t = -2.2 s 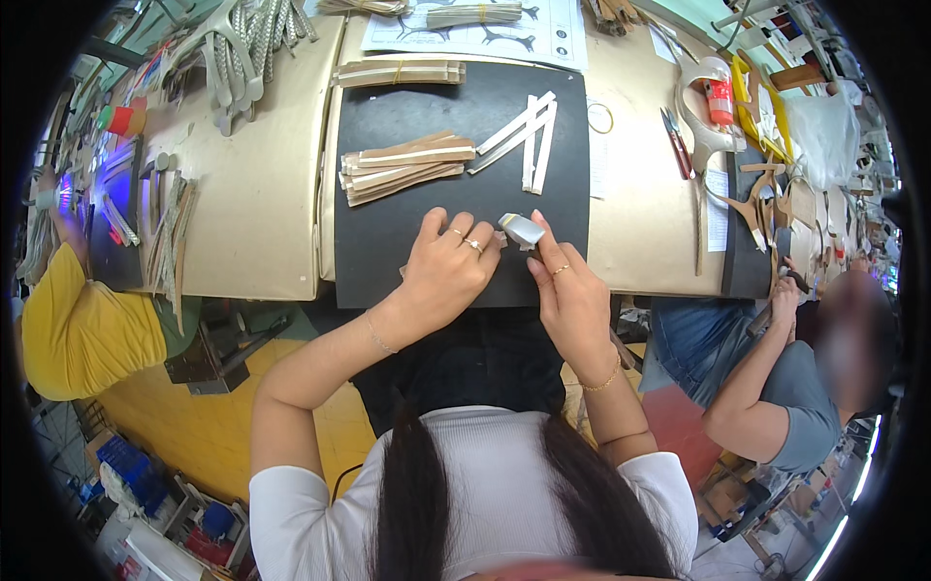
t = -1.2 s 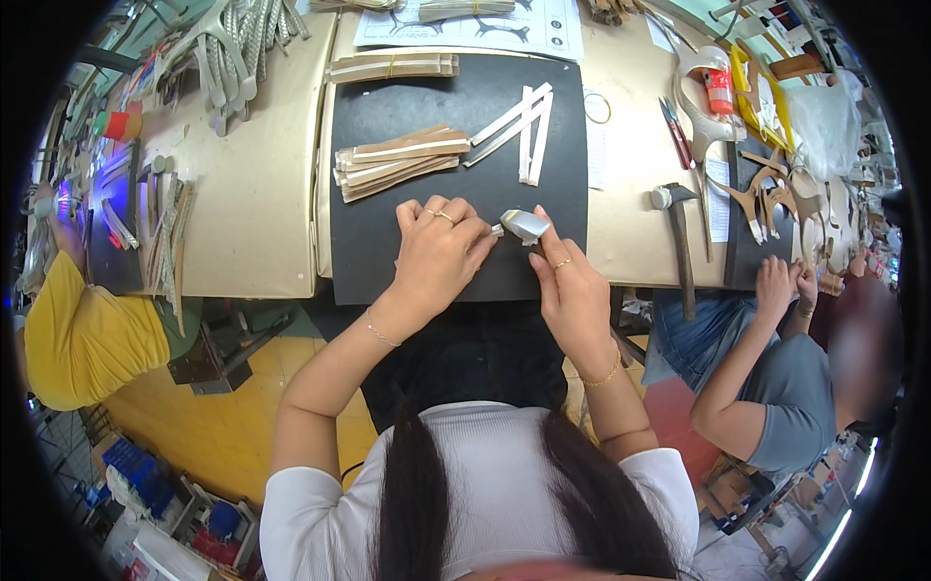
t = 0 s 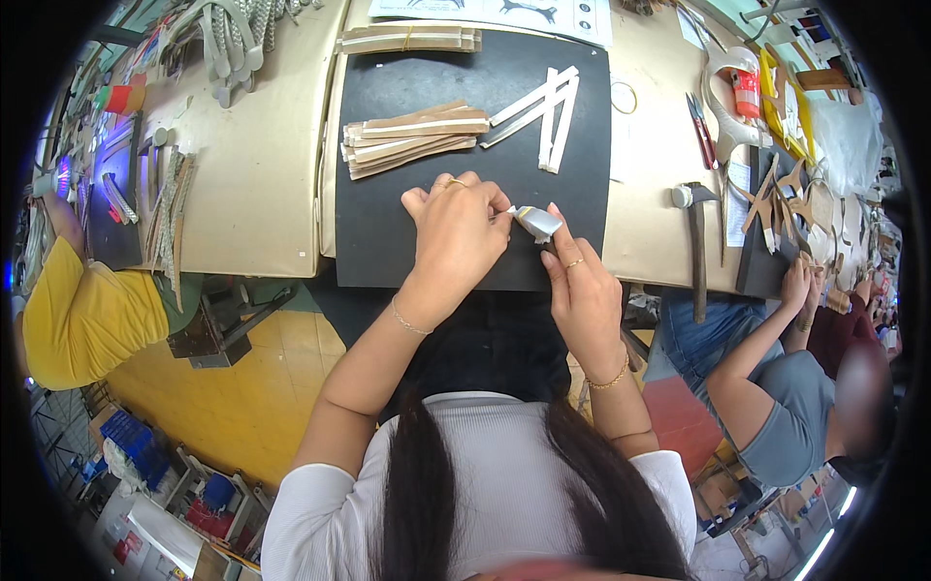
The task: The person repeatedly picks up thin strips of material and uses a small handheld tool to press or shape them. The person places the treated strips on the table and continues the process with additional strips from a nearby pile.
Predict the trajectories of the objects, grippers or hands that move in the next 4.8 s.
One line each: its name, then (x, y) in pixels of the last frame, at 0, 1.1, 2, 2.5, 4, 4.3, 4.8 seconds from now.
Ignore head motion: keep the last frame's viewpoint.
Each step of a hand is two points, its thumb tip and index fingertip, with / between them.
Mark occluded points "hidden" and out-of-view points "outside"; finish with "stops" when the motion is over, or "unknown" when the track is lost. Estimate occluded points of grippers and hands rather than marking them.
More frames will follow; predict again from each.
small hammer with taped silver head: (538, 224) (536, 214) (529, 207) (521, 211) (528, 223) (546, 209) (501, 218)
left hand: (504, 215)/(498, 213) (497, 225)/(491, 222) (496, 221)/(488, 224) (491, 232)/(485, 224) (484, 235)/(479, 234) (485, 233)/(477, 235) (475, 233)/(468, 228)
right hand: (546, 256)/(553, 202) (545, 248)/(547, 197) (538, 243)/(541, 185) (536, 245)/(533, 190) (527, 254)/(535, 195) (535, 242)/(543, 183) (517, 251)/(515, 196)

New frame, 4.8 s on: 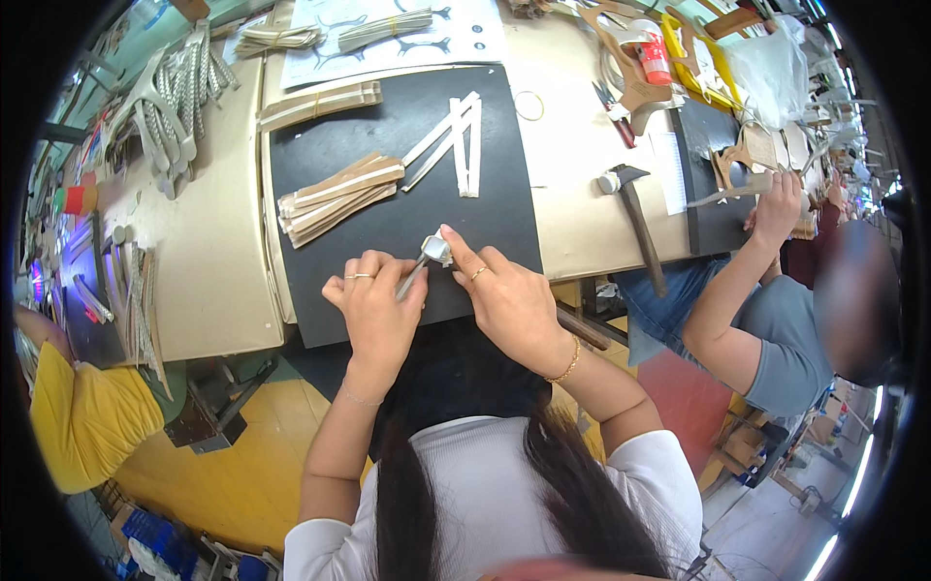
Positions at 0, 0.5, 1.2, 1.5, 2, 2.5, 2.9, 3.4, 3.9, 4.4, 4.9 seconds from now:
small hammer with taped silver head: (438, 251) (450, 234) (460, 223) (466, 228) (449, 233) (452, 233) (453, 225) (448, 242) (438, 254) (442, 254) (466, 252)
thin white and tan strip: (406, 285) (413, 270) (424, 264) (427, 262) stops
left hand: (419, 272)/(411, 268) (428, 258)/(422, 255) (434, 251)/(430, 247) (437, 251)/(431, 253) (438, 255)/(431, 251) (431, 258)/(424, 255) (431, 255)/(424, 258) (424, 269)/(418, 266) (426, 266)/(418, 269) (427, 275)/(417, 267) (423, 275)/(417, 276)
right hand: (460, 278)/(445, 228) (470, 263)/(459, 211) (475, 250)/(465, 203) (476, 258)/(470, 205) (467, 261)/(455, 215) (469, 259)/(457, 211) (471, 256)/(459, 203) (465, 270)/(453, 223) (462, 277)/(445, 224) (462, 280)/(446, 233) (466, 280)/(460, 223)

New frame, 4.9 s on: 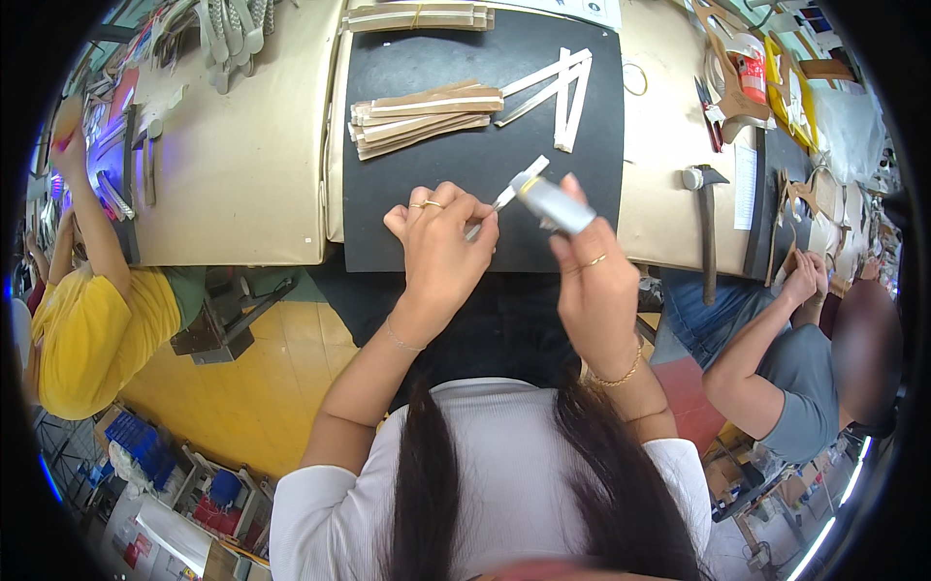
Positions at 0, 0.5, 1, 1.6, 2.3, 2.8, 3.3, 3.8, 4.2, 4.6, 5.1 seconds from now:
small hammer with taped silver head: (556, 206) (513, 199) (541, 189) (556, 168) (513, 184) (517, 183) (551, 176) (508, 200) (562, 180) (514, 201) (497, 203)
thin white and tan strip: (500, 202) (500, 197) (501, 196) (511, 176) stops
left hand: (489, 219)/(483, 219) (491, 217)/(480, 209) (484, 222)/(479, 222) (494, 201)/(487, 204) (490, 204)/(484, 199) (484, 209)/(476, 208) (484, 208)/(477, 211) (484, 212)/(475, 206) (477, 218)/(470, 213) (478, 220)/(470, 215) (475, 223)/(467, 220)
right hand: (546, 235)/(559, 174) (530, 231)/(525, 181) (542, 225)/(550, 171) (552, 203)/(561, 151) (527, 220)/(522, 169) (532, 213)/(526, 164) (543, 213)/(556, 154) (525, 231)/(516, 182) (548, 219)/(557, 162) (521, 231)/(515, 173) (517, 233)/(504, 183)

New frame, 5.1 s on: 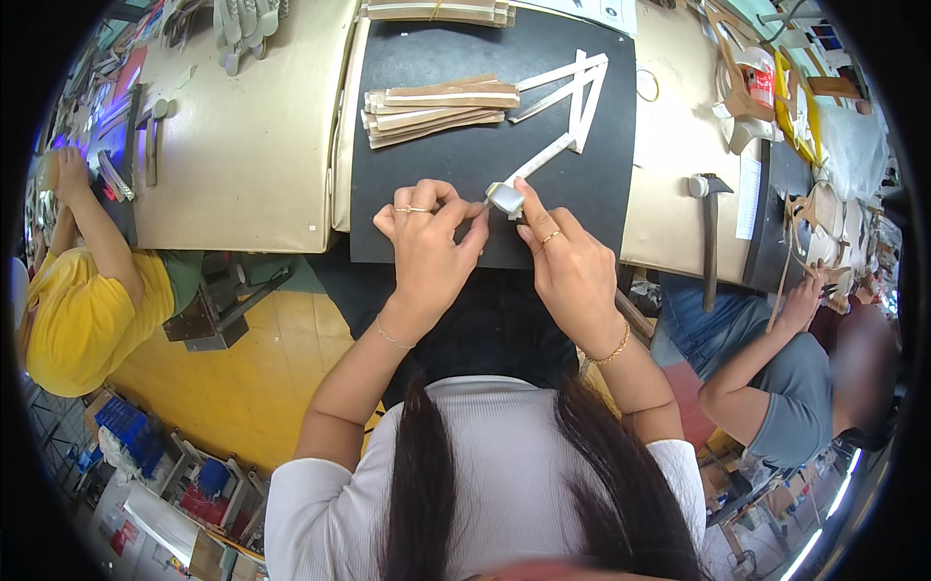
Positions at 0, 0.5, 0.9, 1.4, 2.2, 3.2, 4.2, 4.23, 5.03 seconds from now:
small hammer with taped silver head: (506, 199) (532, 202) (508, 205) (493, 213) (643, 179) (644, 160) (596, 195) (594, 199) (551, 206)
thin white and tan strip: (525, 171) (526, 171) (525, 171) (521, 174) (520, 173) (537, 204) (485, 218) (484, 218) (492, 208)
left hand: (482, 219)/(475, 215) (482, 221)/(475, 214) (477, 222)/(470, 222) (471, 230)/(468, 223) (506, 210)/(494, 186) (516, 211)/(519, 202) (453, 223)/(452, 201) (450, 222)/(451, 201) (465, 247)/(483, 213)
right hand: (525, 230)/(515, 180) (530, 233)/(532, 175) (519, 237)/(514, 180) (518, 249)/(507, 193) (612, 203)/(633, 152) (578, 179)/(609, 157) (578, 217)/(594, 191) (576, 225)/(592, 196) (562, 243)/(557, 185)

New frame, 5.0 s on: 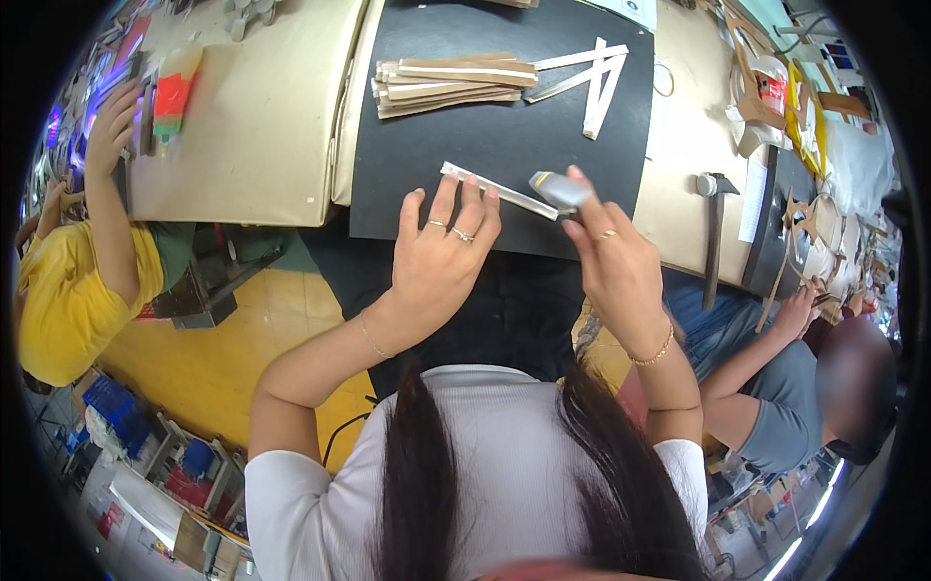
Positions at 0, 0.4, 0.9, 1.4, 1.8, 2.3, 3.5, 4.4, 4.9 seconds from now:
small hammer with taped silver head: (561, 192) (583, 211) (527, 190) (539, 199) (509, 187) (500, 183) (507, 195) (576, 227) (648, 222)
thin white and tan strip: (499, 190) (501, 190) (495, 189) (494, 188) (493, 187) (499, 189) (501, 188) (503, 193) (569, 141)
left hand: (468, 229)/(490, 194) (470, 230)/(490, 192) (461, 236)/(483, 194) (461, 239)/(479, 206) (459, 239)/(476, 208) (443, 228)/(458, 186) (446, 231)/(462, 190) (456, 206)/(474, 179) (531, 158)/(524, 142)
right hand: (570, 230)/(570, 170) (556, 226)/(557, 164) (545, 227)/(539, 167) (533, 219)/(532, 159) (523, 218)/(517, 163) (526, 208)/(519, 146) (524, 225)/(518, 161) (580, 249)/(590, 201) (631, 243)/(647, 206)

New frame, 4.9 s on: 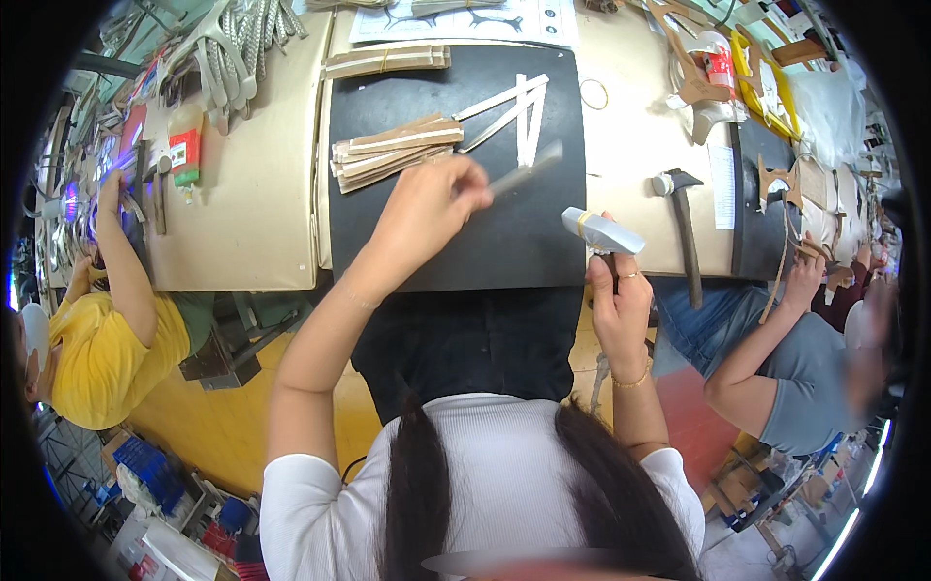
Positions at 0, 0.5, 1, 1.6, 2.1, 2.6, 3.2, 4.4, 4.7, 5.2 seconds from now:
small hammer with taped silver head: (602, 235) (549, 252) (538, 248) (526, 242) (508, 219) (441, 165) (443, 160) (518, 232) (511, 226) (504, 225)
thin white and tan strip: (514, 177) (530, 87) stops
thin white and tan strip: hidden (409, 139) (412, 134) (413, 136) (415, 142) (402, 150) (296, 81) (446, 247) (438, 246) (436, 246)
left hand: (480, 201)/(472, 188) (407, 141)/(400, 120) (412, 143)/(405, 131) (415, 150)/(418, 131) (432, 156)/(428, 134) (418, 151)/(420, 145) (295, 85)/(301, 84) (467, 243)/(479, 224) stops
right hand: (589, 259)/(599, 220) (545, 274)/(547, 235) (534, 273)/(534, 232) (522, 267)/(523, 228) (509, 244)/(509, 203) (453, 195)/(450, 147) (455, 186)/(452, 143) (523, 258)/(525, 213) (518, 254)/(518, 207) (512, 253)/(509, 206)

